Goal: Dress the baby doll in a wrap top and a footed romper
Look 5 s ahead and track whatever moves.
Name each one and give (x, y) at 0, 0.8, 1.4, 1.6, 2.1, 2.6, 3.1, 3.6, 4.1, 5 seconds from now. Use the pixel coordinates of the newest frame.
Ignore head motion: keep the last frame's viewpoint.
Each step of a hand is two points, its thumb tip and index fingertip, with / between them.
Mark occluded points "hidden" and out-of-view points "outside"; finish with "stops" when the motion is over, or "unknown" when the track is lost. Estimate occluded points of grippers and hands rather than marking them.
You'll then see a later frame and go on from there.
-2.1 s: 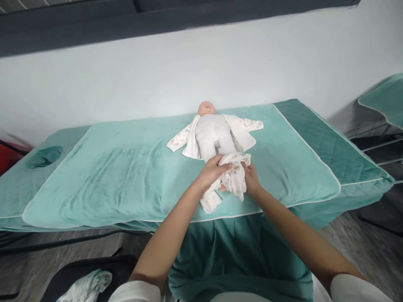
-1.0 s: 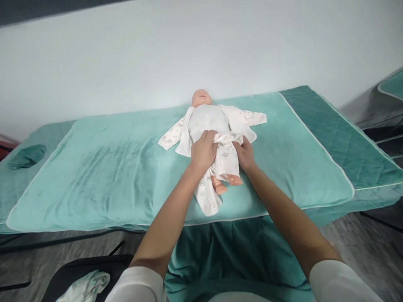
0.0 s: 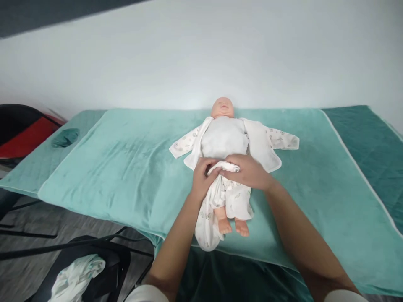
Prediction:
white printed baby pants: (222, 195) (221, 192) (221, 197) (221, 196) (218, 196) (219, 196) (220, 209) (220, 222) (218, 226) (216, 226)
left hand: (220, 167)/(217, 163) (222, 167)/(222, 165) (220, 177)/(218, 173) (216, 167)/(216, 162) (216, 160)/(215, 161) (210, 168)/(211, 163) (206, 209)/(208, 203) (204, 244)/(202, 238) (205, 228)/(204, 225) (201, 215)/(199, 216)
right hand: (220, 171)/(232, 171) (224, 156)/(224, 156) (218, 164)/(218, 159) (216, 171)/(212, 162) (212, 176)/(215, 171) (213, 185)/(208, 172) (217, 187)/(212, 187) (215, 194)/(213, 194) (213, 214)/(221, 208) (209, 216)/(214, 209)

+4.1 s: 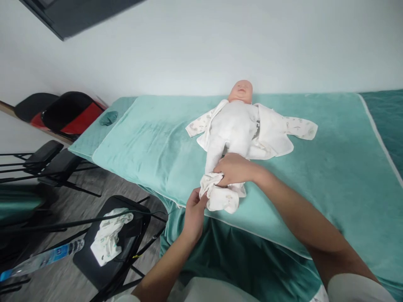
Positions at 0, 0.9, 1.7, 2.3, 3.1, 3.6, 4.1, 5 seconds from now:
white printed baby pants: (220, 193) (218, 191) (216, 191) (215, 191) (216, 185) (213, 180) (212, 179) (216, 170)
left hand: (208, 192)/(208, 192) (206, 180)/(204, 183) (202, 179)/(203, 174) (201, 171)/(201, 170) (207, 177)/(203, 170) (207, 152)/(200, 151) (196, 165)/(197, 172) (205, 142)/(202, 146)
right hand: (217, 183)/(224, 180) (212, 182)/(218, 177) (211, 183)/(215, 178) (214, 182)/(209, 174) (217, 168)/(219, 164) (214, 163)/(217, 163) (217, 160)/(215, 159) (220, 153)/(214, 148)

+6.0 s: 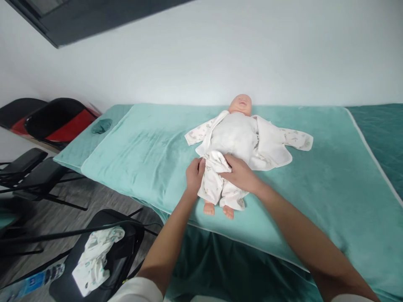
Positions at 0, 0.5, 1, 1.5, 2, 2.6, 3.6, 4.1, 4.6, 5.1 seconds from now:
white printed baby pants: (219, 183) (223, 182) (223, 182) (223, 182) (223, 182) (223, 183) (225, 167) (224, 173) (224, 172) (227, 166)
left hand: (203, 160)/(202, 168) (200, 145)/(201, 144) (209, 138)/(210, 140) (190, 140)/(188, 142) (204, 147)/(203, 147) (207, 164)/(207, 163) (208, 131)/(210, 138) (213, 146)/(211, 143) (212, 144)/(209, 143) (215, 128)/(210, 130)
right hand: (220, 172)/(218, 166) (247, 157)/(246, 156) (278, 156)/(281, 147) (293, 167)/(292, 154) (248, 163)/(251, 165) (245, 168)/(250, 170) (247, 140)/(250, 143) (246, 150)/(250, 146) (245, 149)/(249, 148) (248, 137)/(253, 139)

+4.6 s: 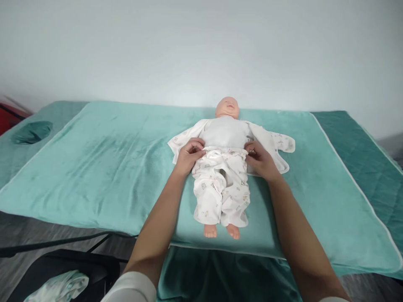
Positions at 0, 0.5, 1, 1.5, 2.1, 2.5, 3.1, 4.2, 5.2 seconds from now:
white printed baby pants: (221, 183) (222, 174) (222, 174) (222, 175) (222, 176) (221, 176) (224, 175) (224, 174) (228, 174)
left hand: (207, 152)/(201, 151) (206, 133)/(200, 136) (209, 142)/(204, 146) (208, 147)/(205, 148) (208, 149)/(204, 145) (208, 148)/(208, 147) (207, 145)/(211, 144) (205, 144)/(210, 143) (212, 158)/(213, 141)
right hand: (242, 157)/(246, 155) (243, 143)/(247, 144) (243, 146)/(248, 153) (244, 150)/(248, 158) (246, 155)/(244, 157) (244, 162)/(245, 161) (242, 151)/(251, 155) (240, 150)/(245, 148) (241, 149)/(244, 145)

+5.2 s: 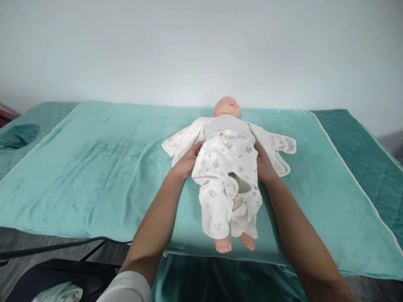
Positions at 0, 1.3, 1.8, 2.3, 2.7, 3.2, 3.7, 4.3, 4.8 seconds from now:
left hand: (211, 162)/(211, 144) (204, 148)/(205, 144) (208, 145)/(208, 145) (206, 143)/(209, 139) (202, 145)/(201, 138) (213, 141)/(216, 137) (213, 119)/(213, 124) (214, 128)/(211, 131) (208, 120)/(206, 123)
right hand: (241, 152)/(244, 148) (240, 149)/(239, 145) (242, 148)/(246, 137) (245, 144)/(241, 141) (250, 147)/(252, 143) (244, 143)/(244, 142) (236, 130)/(244, 137) (242, 131)/(246, 140) (243, 124)/(243, 129)

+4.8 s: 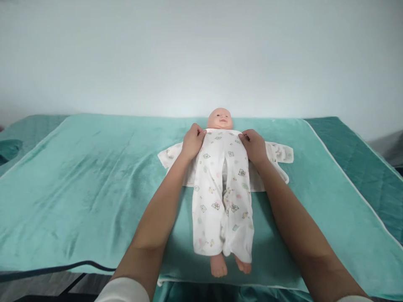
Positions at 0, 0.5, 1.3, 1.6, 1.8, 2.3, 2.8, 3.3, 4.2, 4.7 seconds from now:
left hand: (204, 131)/(202, 135) (207, 138)/(215, 135) (199, 156)/(200, 150) unknown
right hand: (240, 135)/(240, 139) (240, 140)/(231, 136) (239, 155)/(234, 152) (239, 155)/(236, 152) (239, 154)/(236, 150) (238, 152)/(237, 150) (238, 153)/(236, 151) (237, 155)/(235, 152) (245, 183)/(246, 167) (225, 246)/(219, 239)

